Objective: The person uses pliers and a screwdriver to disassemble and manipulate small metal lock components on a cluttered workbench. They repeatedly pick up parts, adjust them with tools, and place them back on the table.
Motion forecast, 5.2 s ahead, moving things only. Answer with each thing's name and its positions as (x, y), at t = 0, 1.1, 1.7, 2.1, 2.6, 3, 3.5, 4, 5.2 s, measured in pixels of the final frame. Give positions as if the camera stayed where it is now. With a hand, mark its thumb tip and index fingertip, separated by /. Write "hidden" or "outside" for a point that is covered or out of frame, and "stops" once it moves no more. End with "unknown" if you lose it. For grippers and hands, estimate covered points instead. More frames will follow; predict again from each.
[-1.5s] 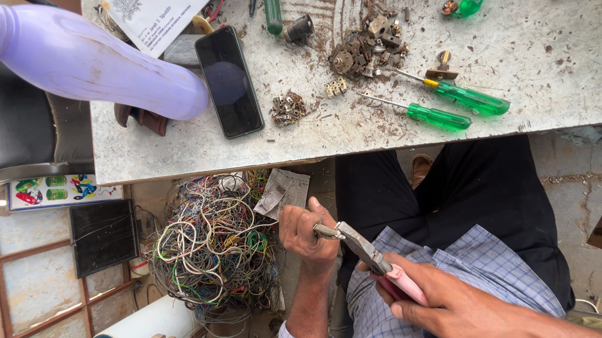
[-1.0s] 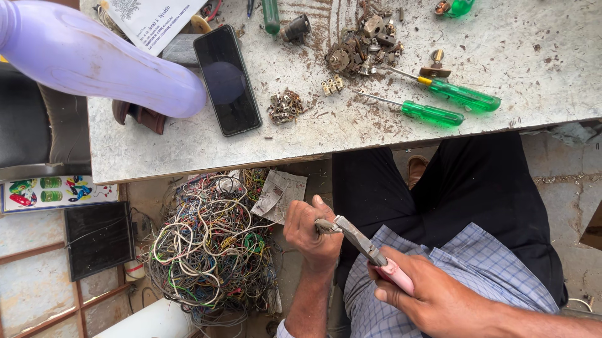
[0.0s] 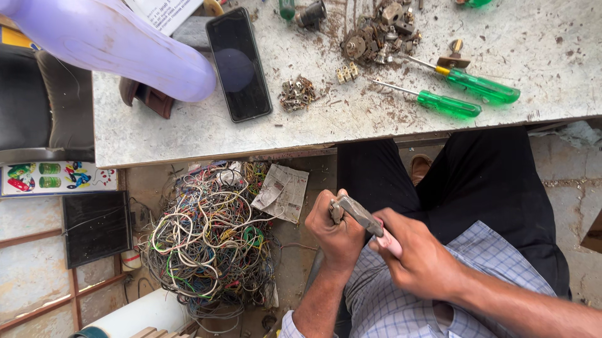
pink-handled combination pliers: (379, 233) (434, 196) (408, 243) (414, 251) (428, 247) (434, 253) (437, 254) (440, 258) (457, 192)
needle-nose pliers: (335, 213) (365, 264) (354, 229) (350, 226) (350, 229) (351, 233) (353, 240) (353, 241) (344, 229)
small metal lock part: (336, 204) (380, 232) (361, 211) (364, 215) (366, 216) (368, 220) (370, 228) (372, 230) (346, 206)
left hand: (344, 193)/(340, 216) (394, 303)/(363, 295) (368, 218)/(357, 236) (359, 213)/(349, 227) (363, 226)/(349, 234) (367, 230)/(354, 243) (369, 239)/(357, 250) (370, 240)/(358, 252) (365, 222)/(351, 241)
right hand: (374, 243)/(370, 229) (434, 191)/(431, 158) (404, 263)/(397, 249) (406, 279)/(404, 270) (426, 272)/(417, 262) (441, 284)/(453, 284) (447, 286)/(454, 284) (453, 290)/(452, 282) (461, 205)/(461, 155)

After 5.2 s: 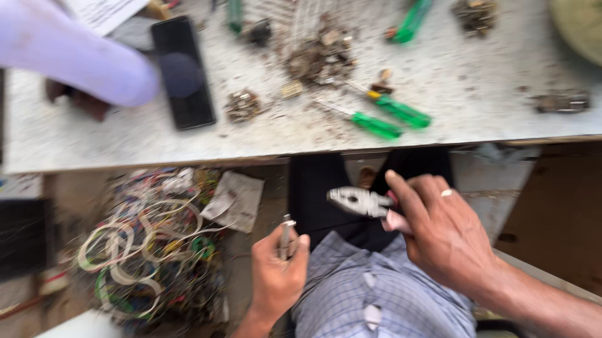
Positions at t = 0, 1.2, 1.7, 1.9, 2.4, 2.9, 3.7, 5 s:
pink-handled combination pliers: (387, 207) (521, 80) (547, 21) (517, 51) stops
needle-nose pliers: (285, 243) hidden hidden hidden (339, 163) (332, 164) (324, 160) (319, 157)
small metal lock part: (288, 221) hidden hidden hidden hidden (356, 125) (332, 128) (328, 128)
right hand: (390, 219)/(389, 173) (502, 91)/(528, 55) (513, 41)/outside (399, 118)/(397, 99) (351, 151)/(355, 149) (361, 134)/(358, 136) (329, 137)/(334, 130) (325, 143)/(330, 136)

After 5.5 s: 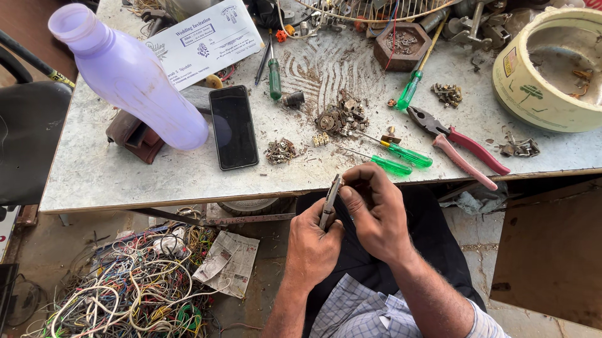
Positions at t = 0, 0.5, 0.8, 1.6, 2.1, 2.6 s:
needle-nose pliers: (328, 207) (331, 207) (326, 206) (325, 205) (313, 201) (293, 198)
small metal lock part: (341, 180) (343, 179) (339, 178) (339, 178) (333, 174) (303, 150)
left hand: (339, 221)/(334, 229) (338, 221)/(333, 224) (336, 219)/(334, 222) (334, 217)/(333, 223) (323, 214)/(316, 225) (319, 207)/(305, 221)
right hand: (344, 189)/(345, 183) (343, 186)/(348, 182) (343, 185)/(341, 183) (346, 181)/(341, 184) (332, 178)/(336, 171) (307, 151)/(301, 146)

